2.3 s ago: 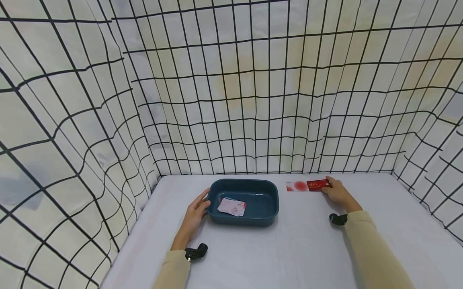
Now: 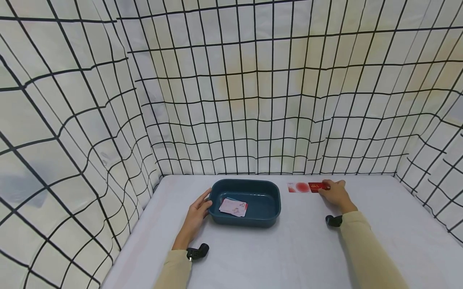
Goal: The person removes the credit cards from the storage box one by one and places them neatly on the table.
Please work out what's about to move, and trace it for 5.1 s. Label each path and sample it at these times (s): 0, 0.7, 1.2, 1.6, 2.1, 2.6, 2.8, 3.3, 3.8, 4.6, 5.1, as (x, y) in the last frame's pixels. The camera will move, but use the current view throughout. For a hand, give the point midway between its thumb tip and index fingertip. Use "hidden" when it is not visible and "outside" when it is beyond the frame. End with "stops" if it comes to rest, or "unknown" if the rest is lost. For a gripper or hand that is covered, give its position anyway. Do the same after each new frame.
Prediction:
right hand: (312, 186) (314, 184) (302, 178) (273, 182) (245, 190) (230, 194) (227, 196) (227, 201) (229, 206) stops

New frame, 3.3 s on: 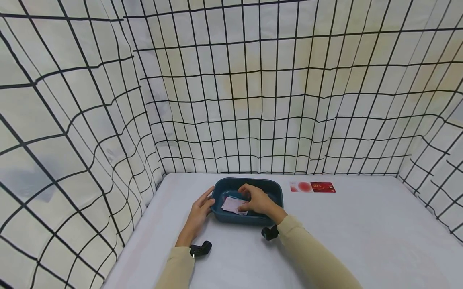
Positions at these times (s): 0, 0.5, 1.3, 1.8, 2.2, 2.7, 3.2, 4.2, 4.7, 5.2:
pale pink floral credit card: (234, 206) (235, 205) (236, 204) (236, 202) (235, 202) (236, 199) (235, 195) (247, 193) (256, 195) (266, 196)
right hand: (229, 200) (231, 204) (233, 206) (233, 203) (233, 201) (233, 197) (232, 193) (244, 190) (253, 193) (263, 194)

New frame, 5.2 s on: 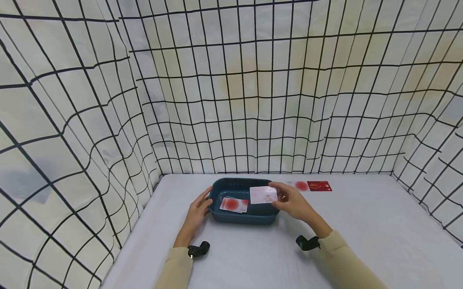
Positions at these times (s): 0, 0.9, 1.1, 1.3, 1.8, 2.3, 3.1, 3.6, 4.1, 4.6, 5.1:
pale pink floral credit card: (263, 195) (281, 195) (284, 195) (287, 195) (292, 195) (299, 196) (302, 201) (303, 200) (302, 199) stops
right hand: (261, 193) (277, 195) (280, 194) (282, 195) (288, 193) (295, 194) stops

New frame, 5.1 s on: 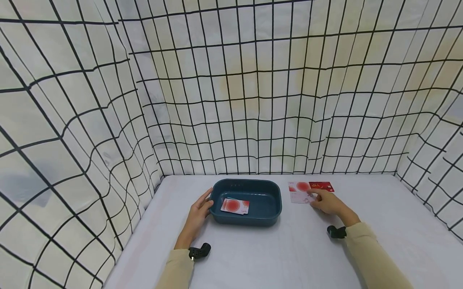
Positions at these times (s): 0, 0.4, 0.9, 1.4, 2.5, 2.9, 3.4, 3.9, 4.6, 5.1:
right hand: (299, 198) (299, 198) (300, 197) (300, 197) (265, 189) (250, 194) (239, 199) (233, 200) (233, 206) (235, 208)

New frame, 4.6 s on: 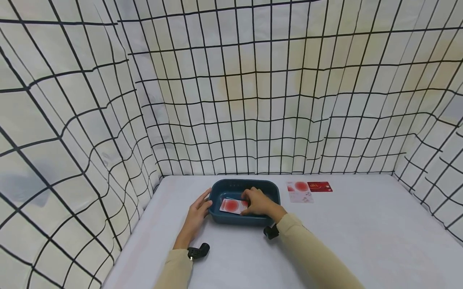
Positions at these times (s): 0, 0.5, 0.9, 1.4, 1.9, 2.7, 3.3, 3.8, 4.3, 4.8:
white credit card with red circle: (234, 206) (234, 206) (235, 205) (236, 202) (236, 201) (235, 197) (240, 191) (251, 192) (261, 194) (272, 197)
right hand: (232, 206) (233, 208) (234, 205) (234, 202) (233, 199) (232, 193) (236, 188) (248, 189) (259, 192) (269, 195)

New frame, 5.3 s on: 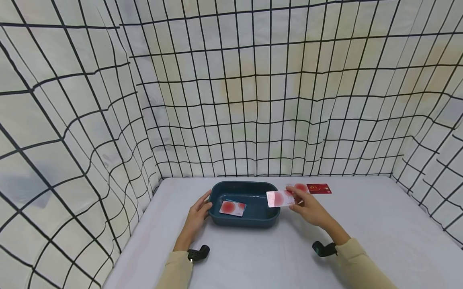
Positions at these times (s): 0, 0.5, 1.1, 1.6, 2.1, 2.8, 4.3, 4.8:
white credit card with red circle: (281, 198) (287, 197) (294, 197) (307, 196) (316, 197) (325, 200) stops
right hand: (277, 197) (284, 196) (291, 195) (303, 194) (313, 197) (323, 199) stops

